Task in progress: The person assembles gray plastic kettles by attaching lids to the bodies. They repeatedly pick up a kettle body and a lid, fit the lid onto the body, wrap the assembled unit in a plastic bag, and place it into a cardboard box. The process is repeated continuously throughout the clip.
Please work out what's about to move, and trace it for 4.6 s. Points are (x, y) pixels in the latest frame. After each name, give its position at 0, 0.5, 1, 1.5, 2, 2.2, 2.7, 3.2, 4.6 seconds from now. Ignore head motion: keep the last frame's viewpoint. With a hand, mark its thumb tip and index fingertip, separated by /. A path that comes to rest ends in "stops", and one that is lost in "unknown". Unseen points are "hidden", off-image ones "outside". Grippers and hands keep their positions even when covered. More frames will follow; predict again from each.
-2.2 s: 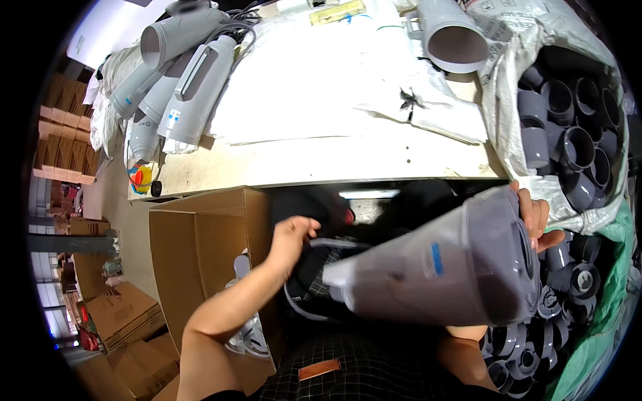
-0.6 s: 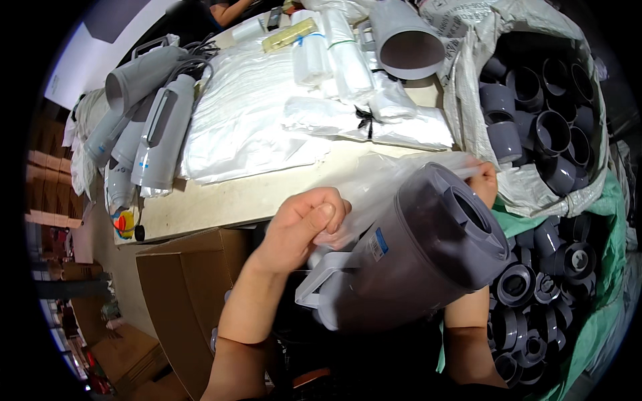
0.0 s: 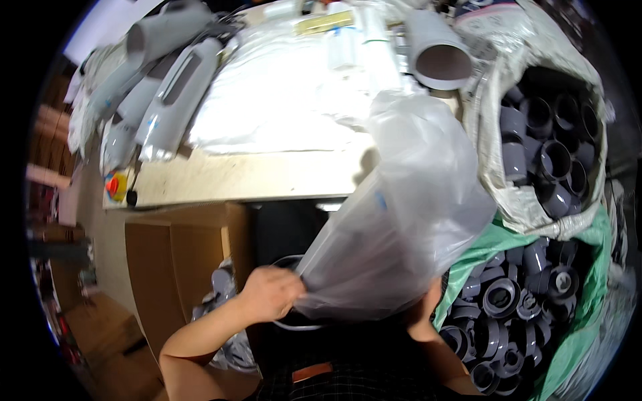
gray plastic kettle with dark base: (386, 246) (199, 289) (198, 284) (178, 280) stops
gray plastic kettle body: (181, 98) (181, 98) (181, 98) (176, 100) (225, 116) (247, 133) (332, 164) (292, 234) (379, 280)
dark gray cup-shaped lid: (514, 160) (514, 160) (514, 160) (514, 160) (514, 160) (514, 160) (518, 157) (390, 300) hidden
clear plastic bag: (401, 211) (187, 278) (202, 283) (182, 280) stops
left hand: (303, 298)/(300, 296) (283, 341)/(287, 322) (181, 292)/(184, 285) (141, 150)/(145, 149) (201, 180)/(199, 173) (165, 225)/(161, 201) (215, 202)/(231, 183) (157, 233)/(170, 209) (405, 270)/(397, 178)
right hand: (409, 277)/(425, 260) (221, 308)/(211, 271) (366, 284)/(362, 279) (337, 278)/(334, 272) (346, 238)/(351, 223) (398, 172)/(440, 128) (516, 164)/(539, 171) (427, 267)/(422, 250) (407, 284)/(476, 209)

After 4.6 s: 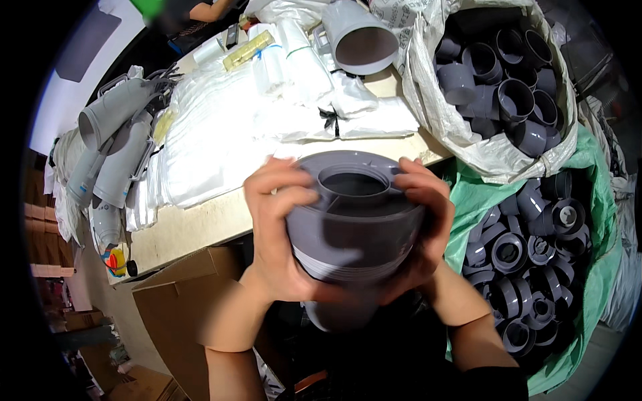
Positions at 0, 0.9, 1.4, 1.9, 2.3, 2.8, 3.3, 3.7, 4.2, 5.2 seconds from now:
gray plastic kettle body: (349, 281) (413, 277) (390, 273) (384, 270) (409, 262) (250, 249) (210, 286) (233, 287) (212, 289) (212, 289)
gray plastic kettle body: (358, 37) (358, 37) (358, 37) (358, 37) (358, 37) (358, 37) (358, 37) (358, 37) (379, 134) (279, 192)
dark gray cup-shaped lid: (456, 83) (456, 83) (456, 83) (456, 83) (456, 83) (456, 83) (456, 83) (456, 83) (461, 80) (470, 74)
dark gray round base lid: (356, 206) (461, 234) (444, 218) (439, 228) (446, 227) (175, 174) hidden hidden hidden hidden
clear plastic bag: hidden hidden (238, 147) (268, 167) (398, 208) (246, 241) (213, 286) (236, 288) (212, 289) (212, 289)
left hand: (355, 268)/(310, 185) (303, 263)/(308, 271) (223, 149)/(227, 152) (311, 179)/(318, 188) (363, 268)/(358, 263) (329, 349)/(327, 339) (168, 293)/(170, 277) (205, 289)/(214, 282) (160, 265)/(155, 260) (204, 233)/(219, 219)
right hand: (367, 280)/(413, 184) (497, 195)/(476, 197) (380, 169)/(368, 176) (372, 173)/(372, 173) (488, 199)/(482, 200) (291, 318)/(281, 296) (306, 268)/(297, 265) (374, 45)/(378, 56) (454, 69)/(442, 73) (456, 77)/(490, 83)

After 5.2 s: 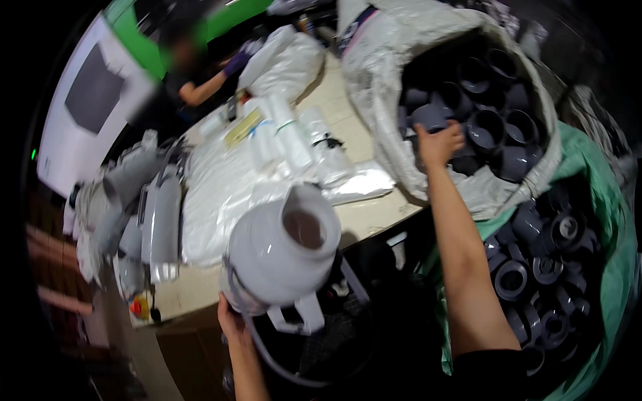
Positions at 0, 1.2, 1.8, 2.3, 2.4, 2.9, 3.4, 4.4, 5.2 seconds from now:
gray plastic kettle body: (281, 256) (247, 282) (333, 301) (314, 333) (315, 336) (315, 325) (325, 308) (369, 313) (351, 299)
dark gray cup-shaped lid: (431, 120) (367, 317) hidden hidden hidden hidden hidden hidden hidden
dark gray round base lid: hidden hidden (503, 232) (300, 273) (300, 275) (305, 265) (323, 261) (405, 267) (369, 240)
clear plastic bag: hidden hidden hidden hidden hidden hidden hidden (272, 229) (237, 278)
left hand: (218, 291)/(230, 280) (174, 274)/(185, 253) (298, 272)/(300, 218) (265, 312)/(262, 245) (268, 313)/(266, 250) (313, 280)/(293, 261) (273, 269)/(279, 267) (289, 242)/(295, 248) (273, 231)/(284, 237)
right hand: (421, 126)/(455, 122) (473, 261)/(477, 245) (499, 240)/(520, 238) (354, 292)/(348, 227) (353, 298)/(349, 236) (319, 298)/(327, 255) (370, 277)/(371, 263) (323, 257)/(322, 243) (386, 211)/(366, 208)

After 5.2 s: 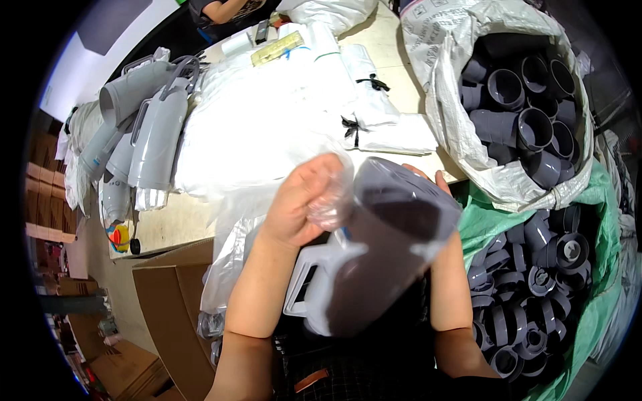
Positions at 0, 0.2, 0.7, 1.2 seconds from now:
gray plastic kettle body: (366, 261) (390, 284) (386, 274) (331, 263)
dark gray round base lid: (406, 200) (450, 256) (445, 230) (343, 191)
clear plastic bag: (256, 216) (281, 193) (386, 167) (334, 226)
left hand: (320, 162)/(332, 172) (354, 172)/(362, 181) (346, 162)/(343, 163) (297, 344)/(290, 338)
right hand: (434, 174)/(411, 165) (369, 187)/(377, 145) (483, 177)/(480, 171) (360, 308)/(365, 281)

